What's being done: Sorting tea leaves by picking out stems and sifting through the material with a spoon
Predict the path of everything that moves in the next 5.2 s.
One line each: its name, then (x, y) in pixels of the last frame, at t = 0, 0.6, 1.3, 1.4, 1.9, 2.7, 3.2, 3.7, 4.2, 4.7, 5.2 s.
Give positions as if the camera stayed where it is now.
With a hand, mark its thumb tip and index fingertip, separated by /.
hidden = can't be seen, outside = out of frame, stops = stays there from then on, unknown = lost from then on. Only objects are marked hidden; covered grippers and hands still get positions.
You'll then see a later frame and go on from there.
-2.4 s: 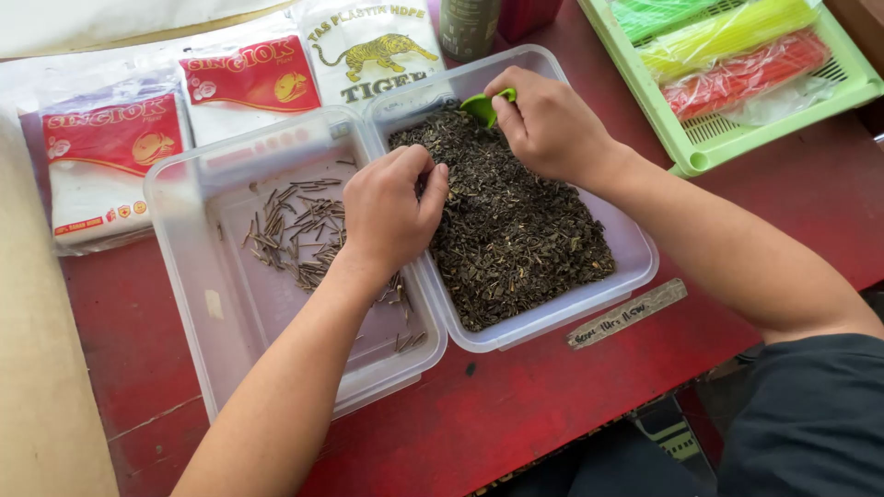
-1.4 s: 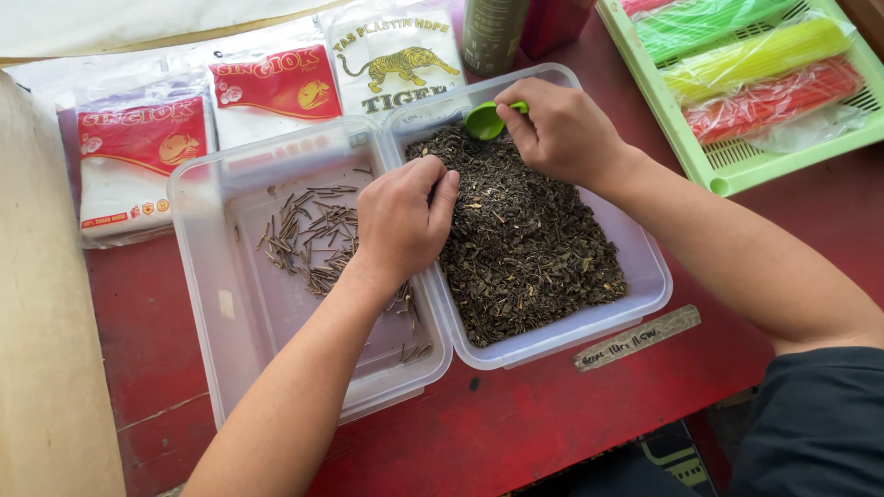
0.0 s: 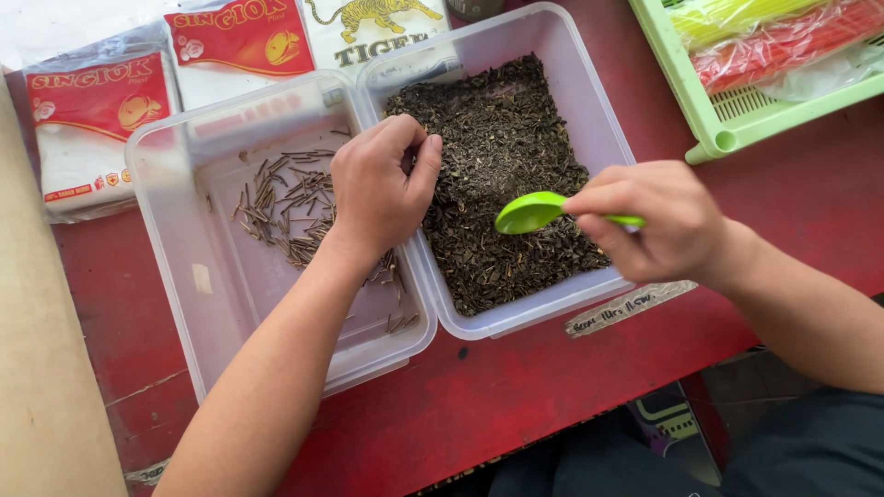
green plastic spoon: (552, 208) (517, 168) (514, 132) (513, 132) (517, 117) (500, 133) (508, 146) (518, 148) (513, 144) (520, 132) (525, 134)
left hand: (436, 134)/(417, 160) (436, 133)/(417, 157) (443, 156)/(426, 159) (444, 155)/(426, 157) (442, 145)/(426, 157) (438, 134)/(419, 168) (444, 143)/(438, 144) (449, 146)/(440, 154) (451, 160)/(443, 165) (443, 165)/(445, 159) (441, 138)/(437, 161)
right hand: (579, 215)/(564, 208) (533, 164)/(529, 162) (538, 125)/(526, 128) (537, 125)/(524, 126) (549, 124)/(529, 116) (526, 143)/(506, 135) (532, 145)/(512, 143) (545, 132)/(527, 138) (544, 132)/(523, 140) (549, 143)/(531, 136) (554, 151)/(536, 140)

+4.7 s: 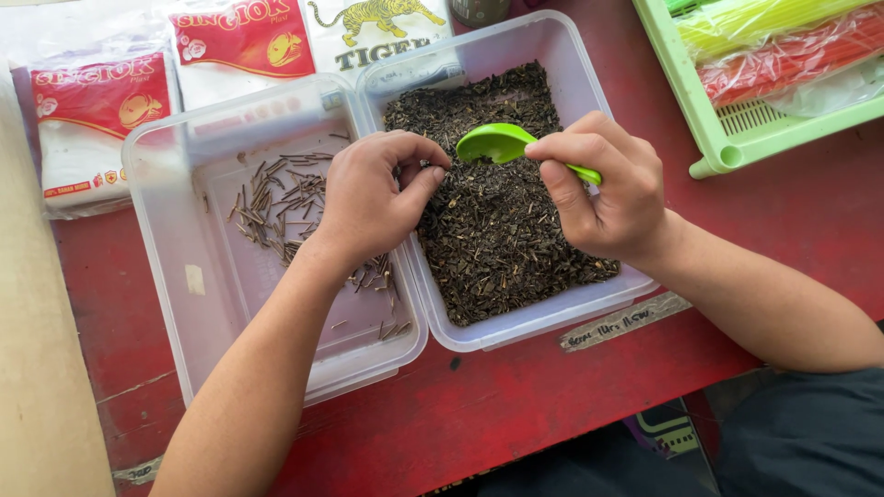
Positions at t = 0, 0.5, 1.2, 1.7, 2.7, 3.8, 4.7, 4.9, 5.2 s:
green plastic spoon: (517, 145) (522, 147) (526, 145) (529, 150) (484, 115) (502, 137) (502, 143) (502, 142) (517, 128)
left hand: (440, 174)/(443, 167) (439, 147)/(435, 169) (417, 134)/(418, 168) (334, 187)/(326, 192) (435, 166)/(427, 155) (439, 161)/(448, 155) (441, 175)/(447, 164) (436, 177)/(440, 169) (438, 164)/(436, 163)
right hand: (546, 157)/(528, 149) (550, 165)/(533, 153) (551, 150)/(537, 146) (554, 149)/(538, 146) (525, 132)/(496, 112) (540, 123)/(511, 121) (539, 135)/(511, 129) (541, 135)/(511, 128) (567, 126)/(540, 118)

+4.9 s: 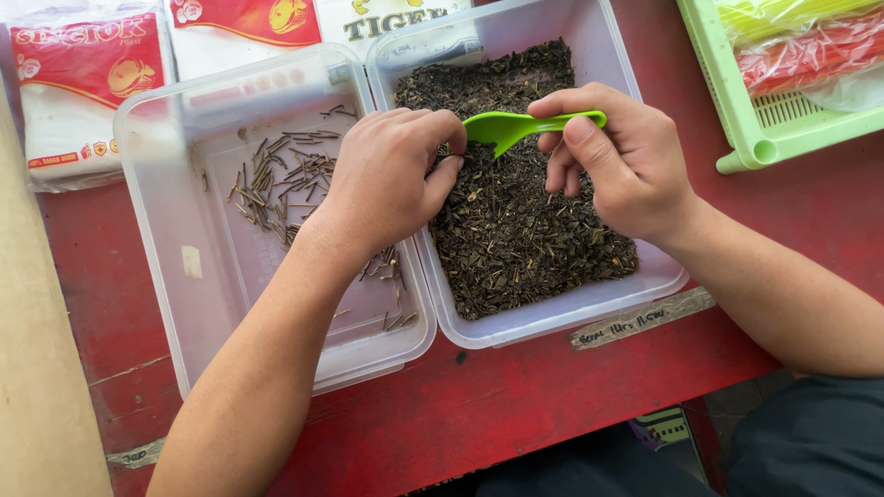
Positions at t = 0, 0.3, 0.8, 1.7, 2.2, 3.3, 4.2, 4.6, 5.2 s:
green plastic spoon: (526, 127) (545, 112) (558, 124) (544, 137) (553, 144) (548, 148) stops
left hand: (451, 162)/(455, 154) (455, 149)/(453, 148) (441, 137)/(438, 139) (469, 146)/(446, 152) (449, 135)/(438, 121) (427, 133)/(455, 135) (417, 125)/(424, 118) (435, 136)/(429, 127) (440, 145)/(436, 143)
right hand: (570, 121)/(536, 112) (603, 112)/(571, 103) (592, 154)/(582, 134) (576, 149)/(569, 136) (592, 158)/(582, 145) (585, 154)/(575, 143) stops

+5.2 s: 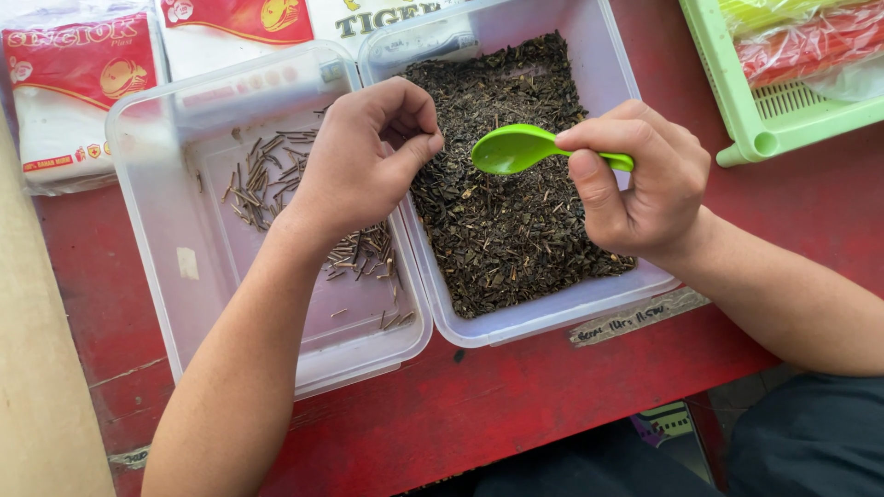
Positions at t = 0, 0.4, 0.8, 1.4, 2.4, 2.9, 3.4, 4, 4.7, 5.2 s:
green plastic spoon: (541, 146) (541, 147) (544, 150) (558, 140) (542, 83) (535, 96) (540, 117) (559, 116) (533, 151) (546, 134)
left hand: (435, 142)/(430, 140) (440, 147)/(441, 145) (384, 143)/(392, 148) (389, 195)/(395, 190) (437, 165)/(420, 160) (441, 162)/(424, 156) (441, 163)/(425, 158) (453, 157)/(439, 164) (461, 185)/(440, 189) (456, 174)/(449, 188)
right hand: (579, 150)/(570, 139) (577, 151)/(568, 140) (575, 154)/(564, 143) (600, 140)/(584, 128) (572, 107)/(554, 83) (566, 118)/(547, 95) (572, 122)/(557, 105) (598, 94)/(577, 96) (571, 134)/(546, 131) (589, 118)/(565, 115)

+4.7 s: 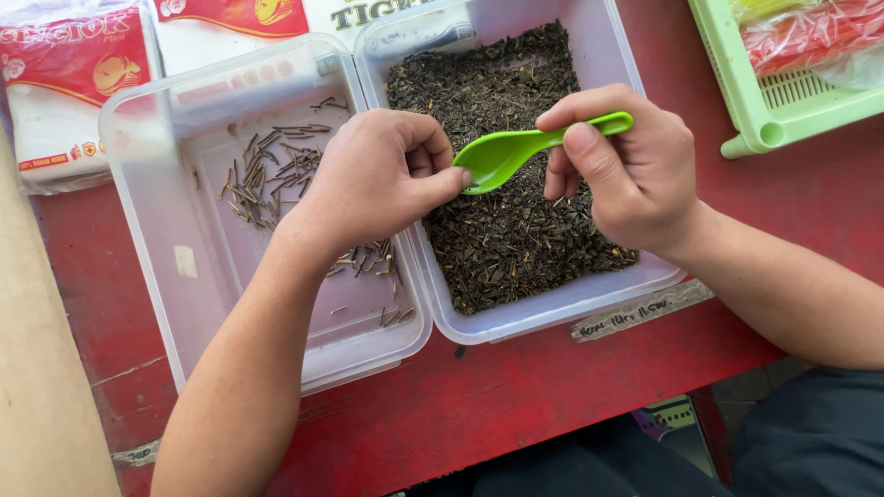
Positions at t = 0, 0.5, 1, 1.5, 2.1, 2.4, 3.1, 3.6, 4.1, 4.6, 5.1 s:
green plastic spoon: (533, 144) (546, 126) (547, 140) (547, 136) (543, 143) stops
left hand: (460, 179)/(439, 183) (455, 168)/(448, 182) (433, 118)/(406, 166) (435, 147)/(432, 145) (413, 105)/(402, 141) (440, 137)/(441, 151) (424, 170)/(406, 168) (432, 165)/(412, 163) (445, 170)/(440, 157) (453, 178)/(437, 174) (444, 167)/(454, 165)
right hand: (571, 126)/(546, 123) (590, 110)/(566, 107) (579, 134)/(566, 127) (576, 139)/(567, 126) (568, 145)/(560, 133) (567, 145)/(559, 133) (570, 146)/(561, 134) (567, 148)/(559, 135) (566, 147)/(557, 136) (573, 151)/(562, 134) (579, 155)/(563, 135)

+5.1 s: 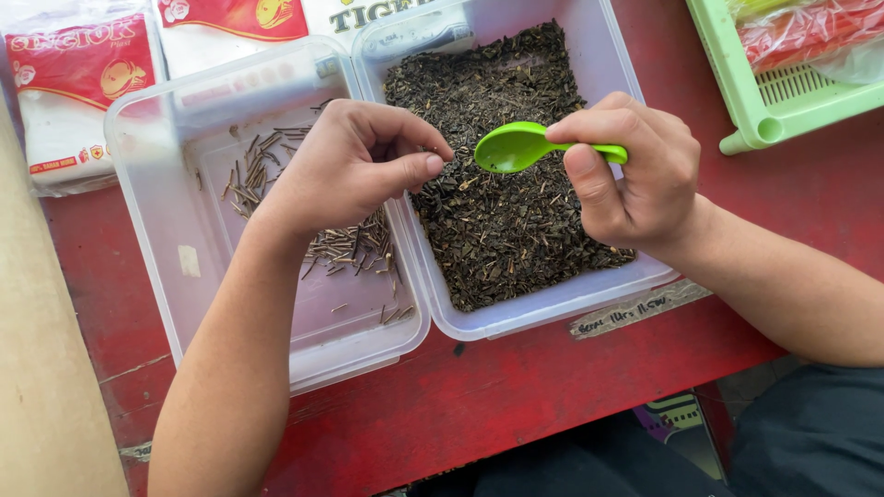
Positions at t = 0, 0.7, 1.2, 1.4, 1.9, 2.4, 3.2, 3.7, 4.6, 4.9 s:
green plastic spoon: (541, 145) (540, 145) (542, 144) (544, 144) (541, 134) (513, 96) (527, 97) (529, 151) (540, 153) (532, 136)
left hand: (441, 165)/(451, 163) (444, 162)/(453, 161) (389, 153)/(337, 187) (335, 195)/(303, 226) (387, 147)/(386, 149) (399, 150)/(425, 133) (413, 156)/(414, 153) (420, 128)/(396, 153) (426, 132)/(403, 151) (426, 133)/(403, 152)
right hand: (573, 151)/(557, 132) (578, 153)/(558, 134) (577, 149)/(559, 132) (576, 145)/(562, 132) (573, 133)/(560, 122) (553, 109)/(530, 91) (559, 111)/(542, 88) (573, 184)/(553, 156) (568, 168)/(560, 153) (563, 152)/(554, 139)

